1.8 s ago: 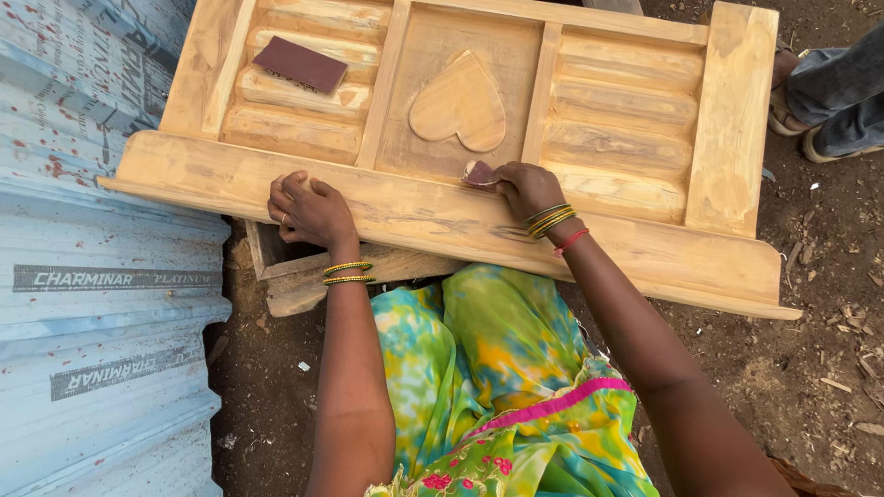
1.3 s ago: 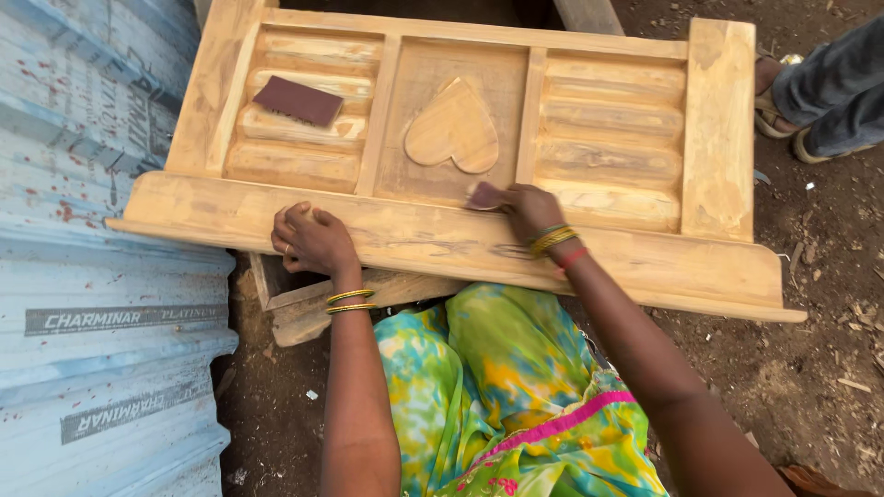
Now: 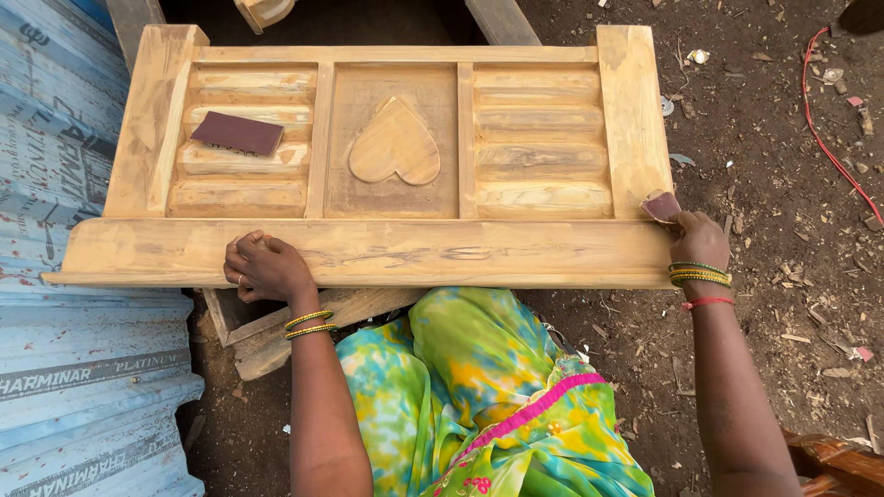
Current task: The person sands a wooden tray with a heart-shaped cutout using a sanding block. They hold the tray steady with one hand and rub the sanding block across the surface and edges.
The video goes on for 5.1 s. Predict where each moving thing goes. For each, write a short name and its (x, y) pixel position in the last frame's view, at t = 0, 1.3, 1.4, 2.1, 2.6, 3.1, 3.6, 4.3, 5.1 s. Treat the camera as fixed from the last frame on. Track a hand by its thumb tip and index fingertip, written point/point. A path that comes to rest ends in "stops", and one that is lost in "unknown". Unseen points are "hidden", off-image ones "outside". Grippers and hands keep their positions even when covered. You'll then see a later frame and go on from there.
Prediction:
wooden tray panel with carved heart: (392, 166) (406, 173) (404, 176) (408, 196) (409, 188) (408, 176) (437, 184) (432, 193) (407, 213)
small folded maroon sandpaper: (662, 208) (499, 175) (514, 174) (587, 240) (589, 218) (592, 156) (535, 190) (519, 195) (506, 231)
left hand: (271, 243)/(259, 239) (279, 234)/(274, 233) (275, 236)/(273, 234) (377, 291)/(355, 266) (392, 287)/(376, 268) (437, 267)/(415, 253) (158, 313)/(132, 325) (169, 329)/(164, 333) (118, 362)/(156, 344)
right hand: (672, 226)/(667, 222) (520, 177)/(516, 177) (517, 189)/(506, 182) (594, 260)/(583, 247) (598, 231)/(589, 231) (601, 168)/(597, 167) (544, 207)/(541, 203) (534, 207)/(534, 204) (530, 248)/(523, 228)

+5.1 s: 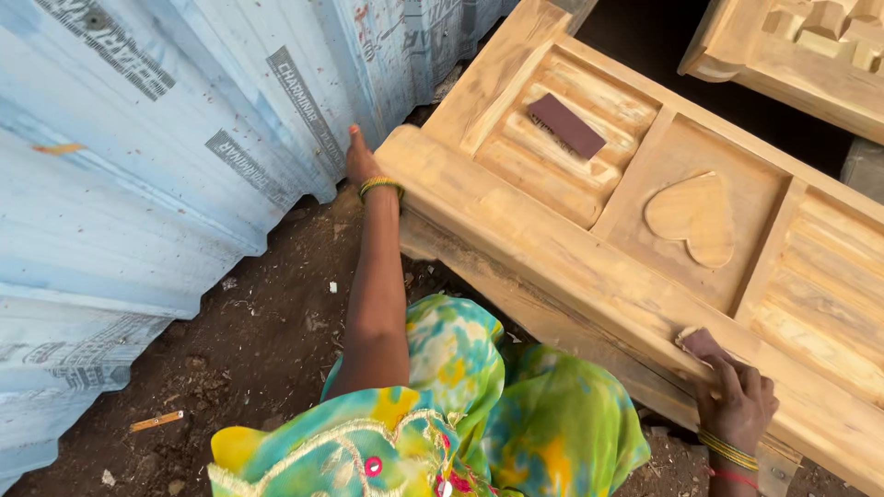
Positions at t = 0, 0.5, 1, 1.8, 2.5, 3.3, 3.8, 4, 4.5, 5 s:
wooden tray panel with carved heart: (668, 251) (693, 207) (652, 125) (663, 153) (657, 161) (672, 175) (667, 172) (652, 169) (600, 148) (594, 149)
small folded maroon sandpaper: (700, 345) (736, 318) (731, 234) (664, 248) (692, 272) (644, 252) (551, 204) (553, 206) (487, 178) (441, 144)
left hand: (357, 110)/(378, 125) (367, 135)/(379, 137) (387, 80)/(373, 86) (431, 98)/(423, 109) (436, 116)/(427, 130) (437, 128)/(429, 142) (422, 122)/(415, 134) (418, 120)/(416, 136) (393, 107)/(394, 100) (392, 108)/(392, 101)
right hand: (703, 377)/(721, 360) (725, 350)/(753, 335) (746, 253)/(755, 250) (679, 256)/(679, 250) (702, 278)/(710, 277) (648, 254)/(655, 255) (558, 214)/(556, 211) (568, 224)/(567, 215) (497, 190)/(500, 182) (440, 157)/(435, 149)

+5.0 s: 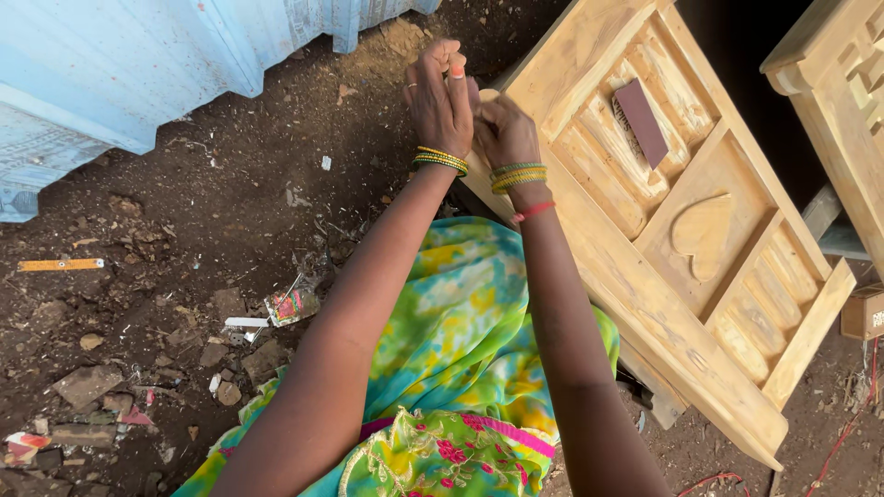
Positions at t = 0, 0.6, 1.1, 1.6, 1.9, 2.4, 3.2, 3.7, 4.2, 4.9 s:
wooden tray panel with carved heart: (674, 257) (682, 259) (663, 255) (673, 264) (670, 255) (675, 258) (678, 258) (674, 262) (694, 267) (694, 267)
small folded maroon sandpaper: (482, 113) (487, 109) (642, 294) (528, 126) (535, 47) (512, 72) (539, 112) (584, 87) (526, 152) (576, 37)
left hand: (457, 67)/(452, 44) (461, 71)/(457, 48) (471, 66)/(451, 74) (470, 64)/(453, 79) (477, 62)/(458, 76) (484, 67)/(468, 77) (479, 63)/(465, 77) (464, 77)/(455, 81) (494, 23)/(491, 28) outside
right hand: (475, 130)/(472, 116) (475, 126)/(472, 114) (643, 311)/(650, 302) (539, 152)/(545, 145) (536, 74)/(535, 64) (529, 111)/(528, 101) (540, 126)/(539, 115) (577, 123)/(568, 113) (540, 182)/(532, 162) (595, 76)/(574, 58)

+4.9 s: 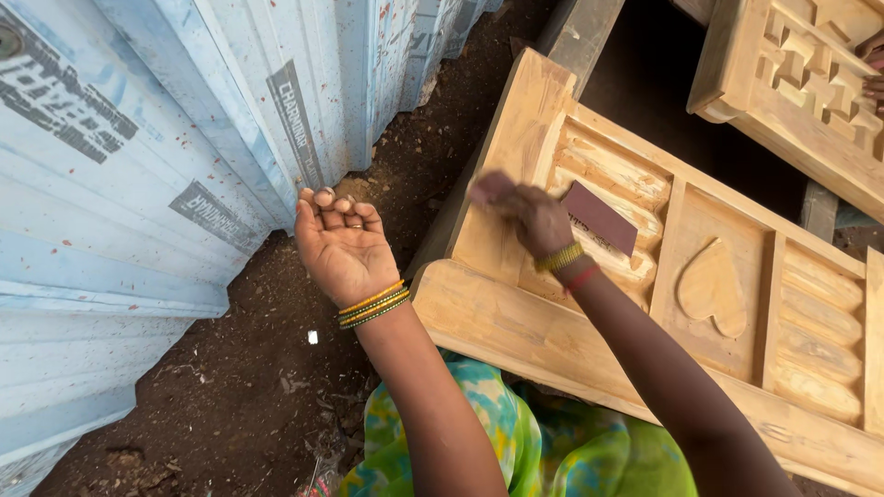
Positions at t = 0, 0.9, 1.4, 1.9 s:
small folded maroon sandpaper: (492, 189) (490, 173) (517, 172) (514, 175)
left hand: (300, 203)/(309, 191) (292, 208)/(301, 202) (284, 206)/(293, 203) (282, 208)/(290, 202)
right hand: (523, 214)/(498, 206) (511, 205)/(503, 200) (527, 200)/(523, 203) (523, 196)/(516, 192)

